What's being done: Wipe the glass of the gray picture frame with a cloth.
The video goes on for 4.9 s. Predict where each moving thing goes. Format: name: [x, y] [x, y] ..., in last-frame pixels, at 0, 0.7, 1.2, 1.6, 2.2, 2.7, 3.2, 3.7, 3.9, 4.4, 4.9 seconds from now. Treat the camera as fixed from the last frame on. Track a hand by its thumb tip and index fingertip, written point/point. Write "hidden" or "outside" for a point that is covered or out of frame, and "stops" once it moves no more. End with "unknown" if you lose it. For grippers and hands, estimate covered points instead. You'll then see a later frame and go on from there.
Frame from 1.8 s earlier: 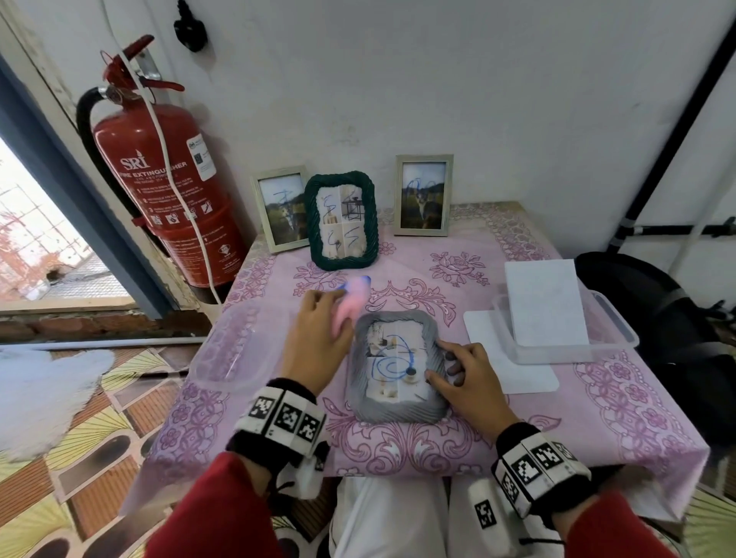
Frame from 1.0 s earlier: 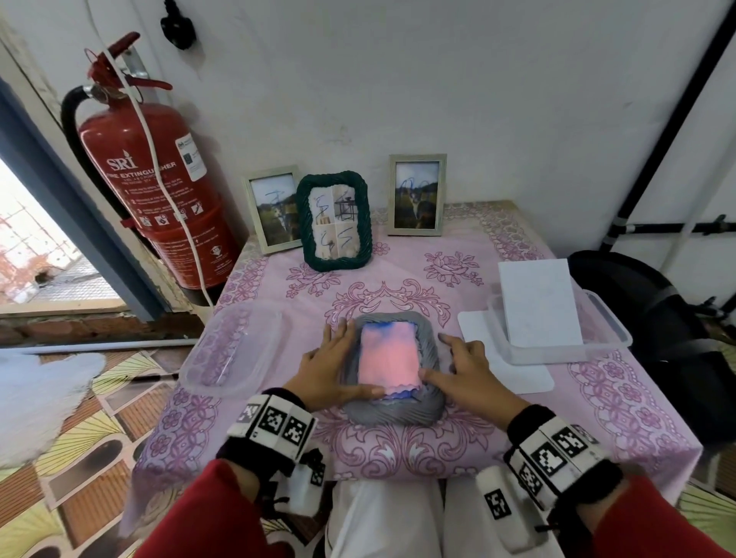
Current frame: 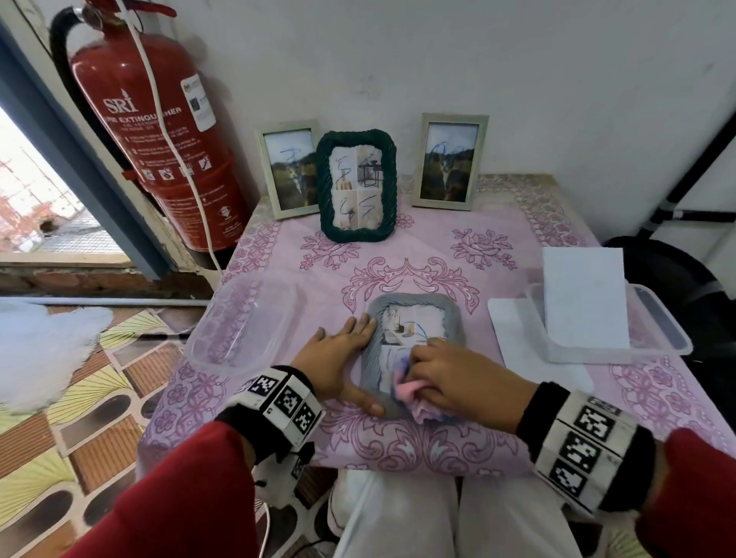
pink and blue cloth: [414, 389] [399, 375] [429, 331] [406, 364] [413, 325] [436, 393] [427, 322] [405, 393] [440, 394] [426, 323] [412, 359]
right hand: [407, 383]/[405, 385] [398, 367]/[391, 367] [428, 327]/[421, 328] [411, 351]/[405, 353] [419, 316]/[414, 320] [437, 385]/[429, 390] [426, 310]/[423, 314] [413, 391]/[404, 393] [460, 401]/[456, 399] [428, 304]/[430, 313] [410, 347]/[403, 354]

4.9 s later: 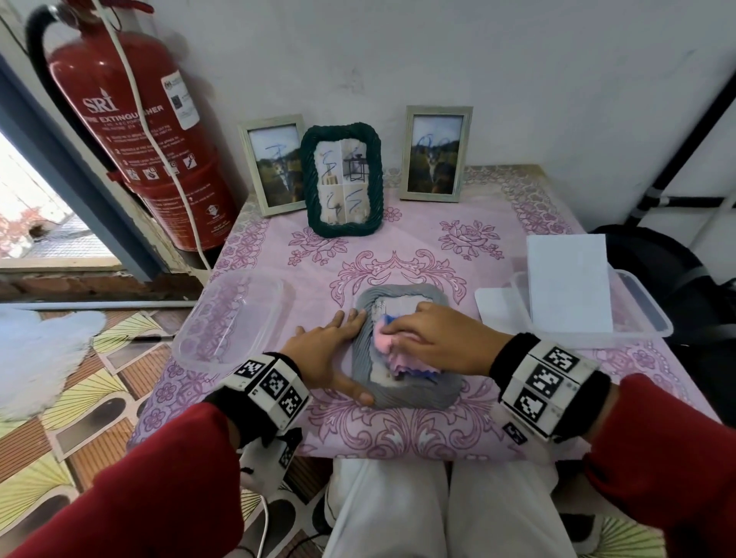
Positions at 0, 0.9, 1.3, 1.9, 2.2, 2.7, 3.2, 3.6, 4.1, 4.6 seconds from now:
pink and blue cloth: [399, 350] [399, 350] [404, 327] [403, 337] [406, 337] [406, 337] [410, 337] [413, 334] [367, 294] [244, 280]
left hand: [370, 400]/[366, 306] [371, 400]/[366, 311] [371, 400]/[362, 308] [371, 401]/[363, 308] [371, 400]/[362, 307] [383, 356]/[362, 307] [405, 335]/[378, 311] [404, 330]/[393, 309] [348, 293]/[364, 253] [223, 288]/[244, 261]
right hand: [397, 338]/[390, 346] [405, 327]/[409, 292] [413, 313]/[414, 288] [418, 315]/[427, 308] [430, 317]/[438, 289] [444, 340]/[442, 303] stops

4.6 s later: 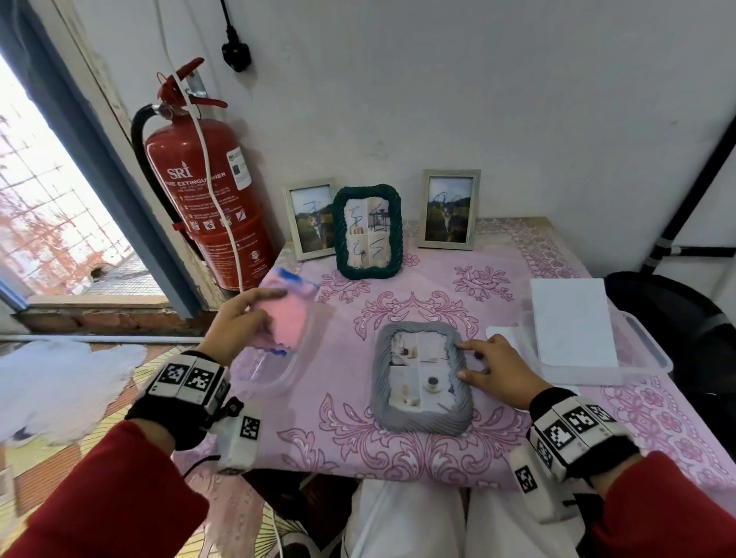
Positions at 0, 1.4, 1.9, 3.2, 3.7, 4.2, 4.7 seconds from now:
pink and blue cloth: [284, 311] [282, 355] [273, 355] stops
gray picture frame: [420, 376] [420, 376] [420, 376] [434, 366] [437, 363] [460, 322] [497, 257]
left hand: [266, 317]/[284, 295] [288, 339]/[286, 321] [373, 351]/[366, 336] [405, 359]/[396, 337] [410, 354]/[401, 331] [416, 318]/[412, 288] [443, 264]/[442, 235]
right hand: [456, 372]/[456, 341] [458, 373]/[457, 341] [468, 364]/[464, 347] [465, 373]/[469, 351] [470, 371]/[471, 348] [501, 291]/[497, 286] [555, 221]/[543, 219]

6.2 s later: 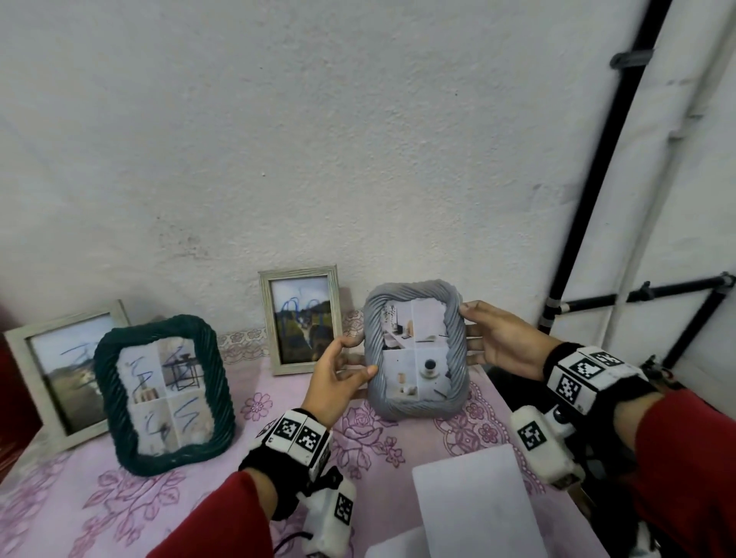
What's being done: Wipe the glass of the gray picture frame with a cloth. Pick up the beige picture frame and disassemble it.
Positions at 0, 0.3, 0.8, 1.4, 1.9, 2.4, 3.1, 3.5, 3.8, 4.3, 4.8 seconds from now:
beige picture frame: [302, 320] [302, 320] [302, 320] [304, 320] [301, 327] [266, 281] [212, 508] outside outside outside outside
left hand: [373, 367]/[365, 344] [367, 361]/[364, 339] [306, 309]/[304, 290] [273, 282]/[271, 259] [263, 294]/[264, 283] [214, 233]/[219, 218] [63, 355]/[98, 331] [92, 522]/[138, 483] outside/[171, 515] outside outside
right hand: [457, 309]/[460, 316] [457, 316]/[457, 313] [435, 261]/[430, 234] [329, 273]/[326, 254] [325, 282]/[323, 275] [306, 216]/[299, 209] [290, 411]/[302, 353] outside/[316, 551] outside outside outside

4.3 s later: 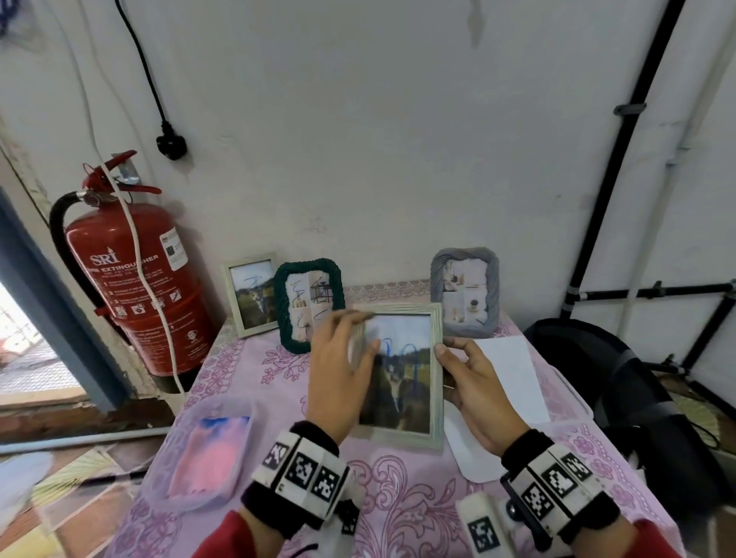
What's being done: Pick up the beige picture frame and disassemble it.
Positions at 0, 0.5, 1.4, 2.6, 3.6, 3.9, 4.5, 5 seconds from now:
beige picture frame: [397, 375] [399, 353] [383, 396] [380, 434] stops
left hand: [375, 336]/[369, 310] [422, 377]/[411, 343] [342, 394]/[342, 386] [340, 437]/[346, 441] [353, 431]/[335, 431] [353, 431]/[332, 423] [346, 426]/[330, 422] [343, 425]/[331, 421]
right hand: [438, 346]/[431, 341] [445, 327]/[417, 327] [420, 399]/[413, 380] [409, 432]/[409, 408] [397, 424]/[406, 399] [396, 420]/[406, 399] [400, 411]/[409, 399] [399, 408]/[407, 397]

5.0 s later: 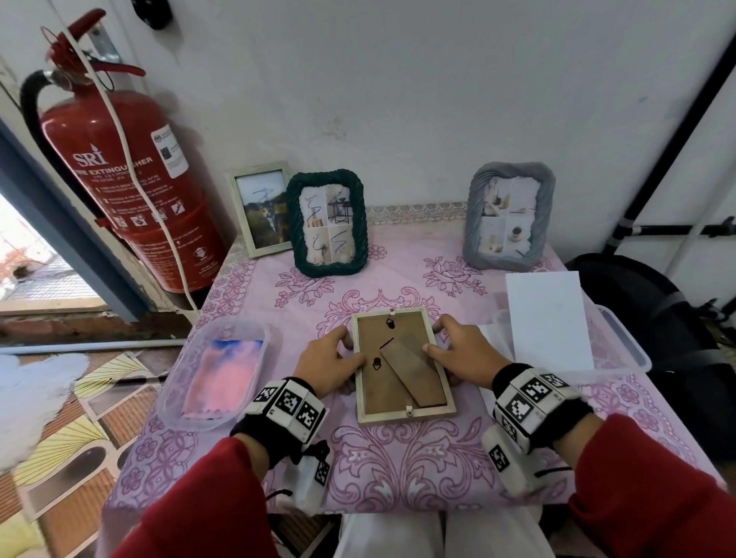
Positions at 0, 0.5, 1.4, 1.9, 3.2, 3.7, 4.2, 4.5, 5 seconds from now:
left hand: [362, 356]/[350, 351] [358, 356]/[347, 353] [397, 427]/[417, 390] [394, 414]/[393, 398] [395, 415]/[397, 407] [396, 412]/[398, 405] [398, 419]/[393, 407] [395, 389]/[396, 365] [367, 391]/[359, 349]
right hand: [424, 342]/[433, 331] [430, 340]/[433, 333] [400, 314]/[403, 302] [382, 319]/[402, 306] [409, 312]/[401, 308] [406, 311]/[400, 308] [405, 310]/[402, 306] [409, 341]/[404, 317] [399, 393]/[409, 349]

